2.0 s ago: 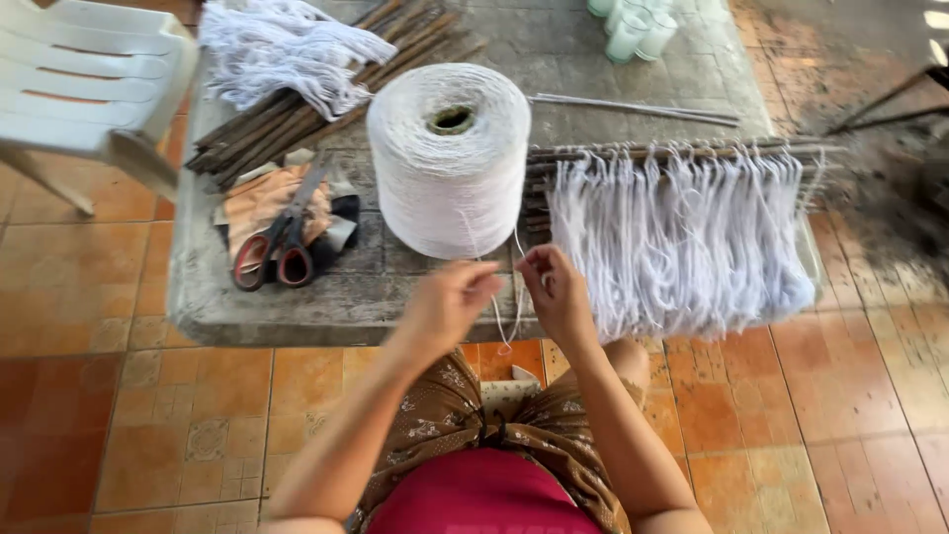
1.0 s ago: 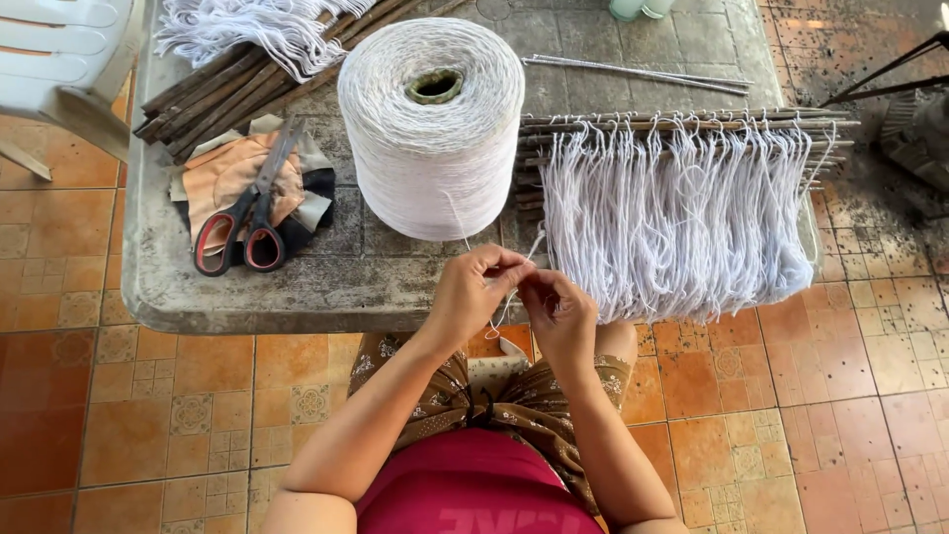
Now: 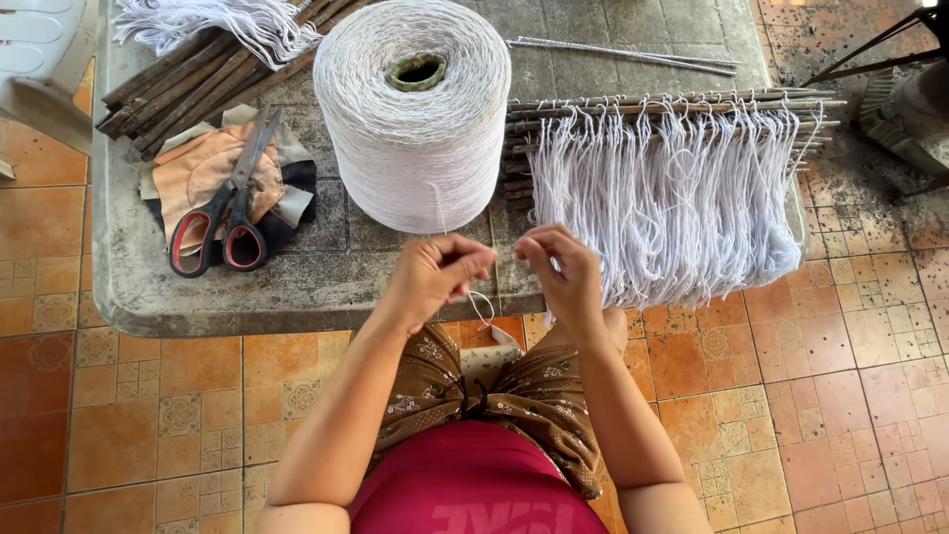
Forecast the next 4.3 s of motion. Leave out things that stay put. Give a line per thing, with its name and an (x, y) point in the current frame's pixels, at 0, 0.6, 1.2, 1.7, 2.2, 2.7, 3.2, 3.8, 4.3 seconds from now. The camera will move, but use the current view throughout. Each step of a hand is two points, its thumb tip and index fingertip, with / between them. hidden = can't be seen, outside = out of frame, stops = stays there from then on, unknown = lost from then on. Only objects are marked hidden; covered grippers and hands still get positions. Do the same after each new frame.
long thin stick: (492, 234) (512, 259) (578, 329) (710, 284) (709, 286) (711, 298) (723, 311) stops
strand of white string: (477, 301) (473, 300) (463, 285) (442, 240) (441, 239) (433, 222) (437, 235) stops
left hand: (483, 257)/(490, 258) (496, 224)/(496, 224) (477, 226)/(477, 218) (548, 273)/(549, 266) (541, 273)/(542, 272) (518, 246)/(524, 242) (538, 264)/(540, 265) (527, 266)/(530, 268) (530, 263)/(534, 264)
right hand: (523, 245)/(519, 254) (524, 288)/(534, 277) (613, 414)/(608, 394) (629, 276)/(628, 268) (558, 296)/(580, 267) (557, 270)/(547, 266) (550, 274)/(554, 243) (556, 276)/(551, 278) (561, 276)/(553, 277)

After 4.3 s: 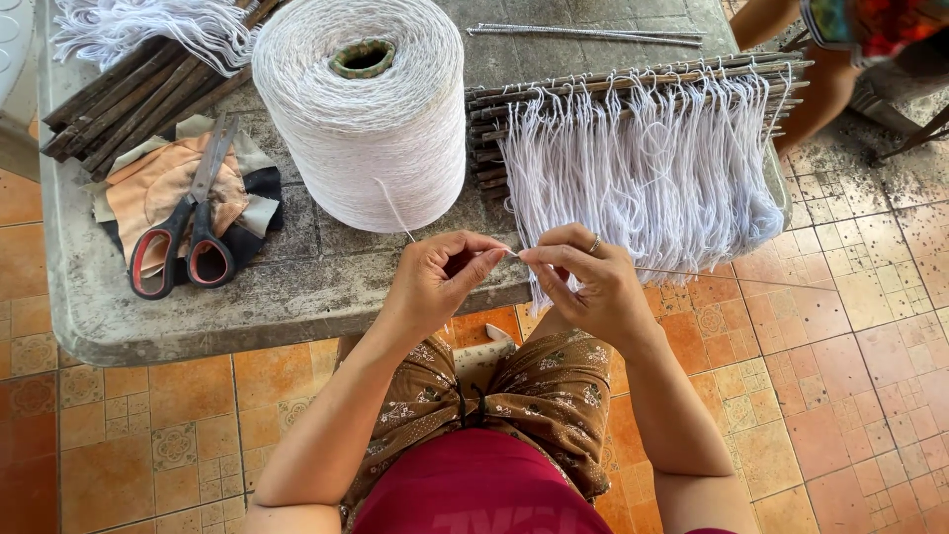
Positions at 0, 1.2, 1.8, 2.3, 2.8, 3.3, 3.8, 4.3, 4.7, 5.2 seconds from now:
long thin stick: (690, 276) (682, 237) (669, 222) (658, 215) (656, 205) (656, 206) (666, 191) (671, 195) (663, 209) (630, 217)
strand of white string: (408, 233) (412, 240) (395, 231) (404, 206) (419, 215) (424, 218) (405, 204) (412, 212) (419, 215) (406, 209)
left hand: (500, 250)/(505, 252) (484, 267)/(491, 265) (469, 244)/(479, 263) (458, 218)/(466, 239) (461, 252)/(473, 270) (469, 248)/(478, 267) (456, 225)/(460, 243) (463, 233)/(463, 268) (462, 237)/(473, 267) (445, 231)/(455, 261)
right hand: (534, 262)/(526, 263) (506, 240)/(498, 241) (502, 239)/(498, 236) (497, 242)/(497, 240) (484, 234)/(488, 234) (492, 234)/(491, 236) (488, 245)/(486, 250) (488, 238)/(483, 244) (492, 237)/(489, 239) (478, 269)/(478, 269)

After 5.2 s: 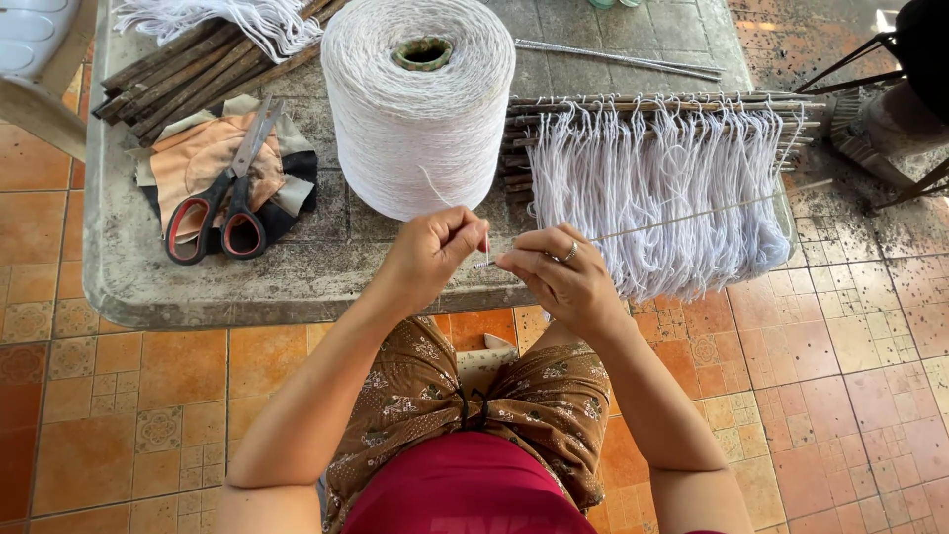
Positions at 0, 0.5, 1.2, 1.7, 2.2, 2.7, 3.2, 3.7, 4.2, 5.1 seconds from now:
long thin stick: (657, 224) (686, 219) (680, 227) (704, 228) (701, 233) (712, 229) (693, 228) (678, 225) (690, 221) (682, 230)
strand of white string: (443, 199) (443, 202) (413, 214) (416, 241) (422, 202) (422, 227) (428, 234) (421, 224) (428, 197) (438, 227)
left hand: (479, 223)/(484, 253) (478, 234)/(482, 265) (480, 236)/(483, 270) (506, 283)/(508, 302) (482, 228)/(488, 250) (520, 259)/(514, 289) (513, 265)/(520, 289) (502, 235)/(505, 261) (499, 212)/(503, 241) (520, 265)/(518, 291)
right hand: (506, 262)/(506, 262) (507, 254)/(501, 253) (494, 258)/(498, 255) (507, 239)/(513, 244) (512, 262)/(508, 261) (527, 235)/(526, 238) (536, 242)/(534, 244) (529, 260)/(526, 260) (523, 261)/(518, 264) (543, 252)/(530, 255)

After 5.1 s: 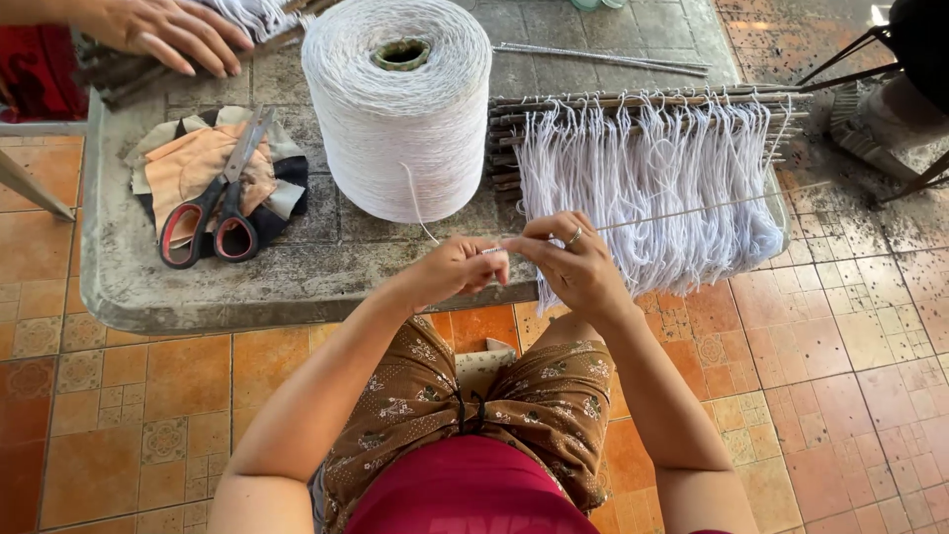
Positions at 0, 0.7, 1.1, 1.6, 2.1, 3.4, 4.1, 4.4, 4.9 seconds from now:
long thin stick: (661, 217) (673, 233) (678, 218) (628, 204) (505, 127) (503, 141) (520, 141) (518, 142) (490, 136)
left hand: (506, 259)/(505, 285) (504, 246)/(502, 278) (496, 253)/(509, 266) (501, 296)/(504, 290) (525, 241)/(517, 239) (520, 258)/(516, 253) (523, 260)/(522, 255) (526, 264)/(521, 261) (524, 254)/(520, 250)
right hand: (526, 244)/(514, 247) (519, 243)/(510, 245) (523, 261)/(511, 266) (515, 283)/(506, 289) (510, 271)/(520, 241) (509, 274)/(519, 266) (516, 272)/(502, 283) (528, 278)/(512, 296) (514, 270)/(512, 275)

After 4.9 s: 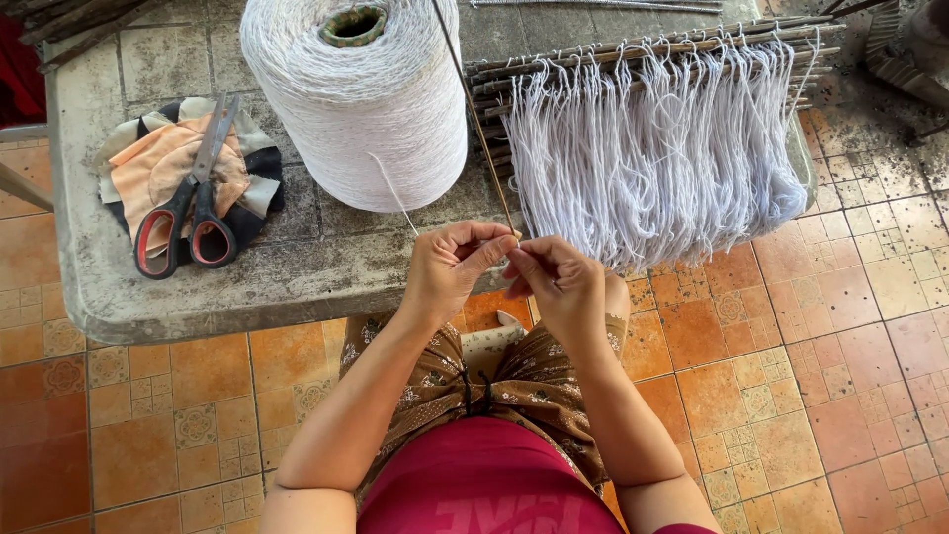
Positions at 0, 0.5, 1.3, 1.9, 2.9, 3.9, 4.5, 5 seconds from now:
long thin stick: (470, 107) (479, 118) (455, 139) (454, 152) (450, 121) (453, 121) (430, 121) (426, 135)
strand of white string: (403, 211) (389, 226) (401, 210) (383, 231) (416, 205) (417, 205) (416, 206) (397, 210)
left hand: (516, 237)/(512, 232) (514, 241)/(517, 241) (513, 253)/(507, 246) (523, 267)/(509, 263) (508, 251)/(509, 250) (514, 245)/(514, 240) (514, 248)/(508, 238) (503, 237)/(501, 230)
right hand: (508, 254)/(506, 258) (514, 260)/(496, 277) (514, 262)/(492, 282) (509, 279)/(492, 310) (504, 268)/(496, 278) (516, 262)/(496, 272) (511, 255)/(505, 275) (506, 256)/(507, 267)

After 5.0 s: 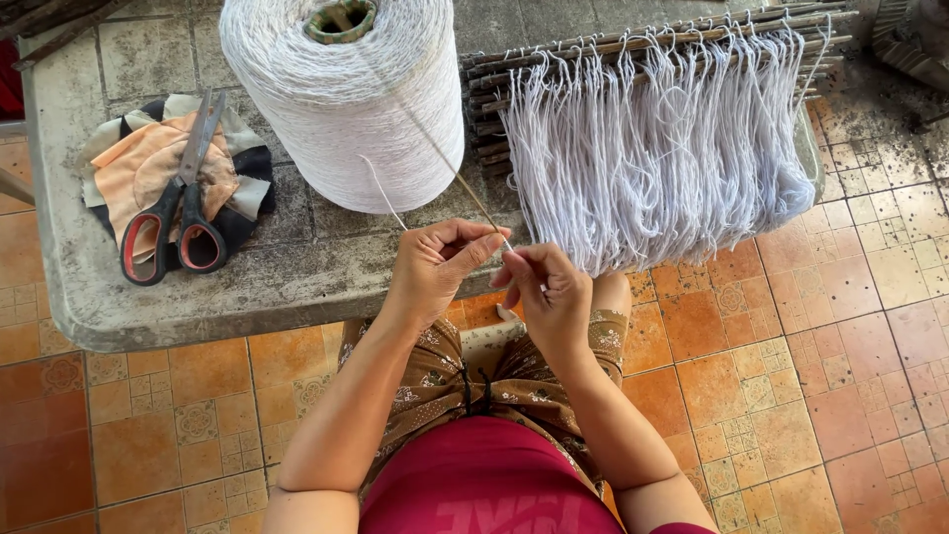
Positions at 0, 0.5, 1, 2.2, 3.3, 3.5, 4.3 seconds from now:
long thin stick: (423, 131) (428, 117) (445, 119) (427, 117) (442, 119) (470, 136) (462, 131)
left hand: (504, 237)/(501, 230) (501, 242)/(497, 237) (508, 248)/(503, 244) (506, 247)/(499, 240) (503, 258)/(495, 251) (509, 251)/(509, 248) (518, 262)/(520, 254)
right hand: (507, 256)/(508, 267) (500, 262)/(517, 240) (516, 262)/(499, 275) (511, 259)/(504, 266) (487, 272)/(497, 267) (499, 275)/(496, 284) (508, 272)/(487, 279)

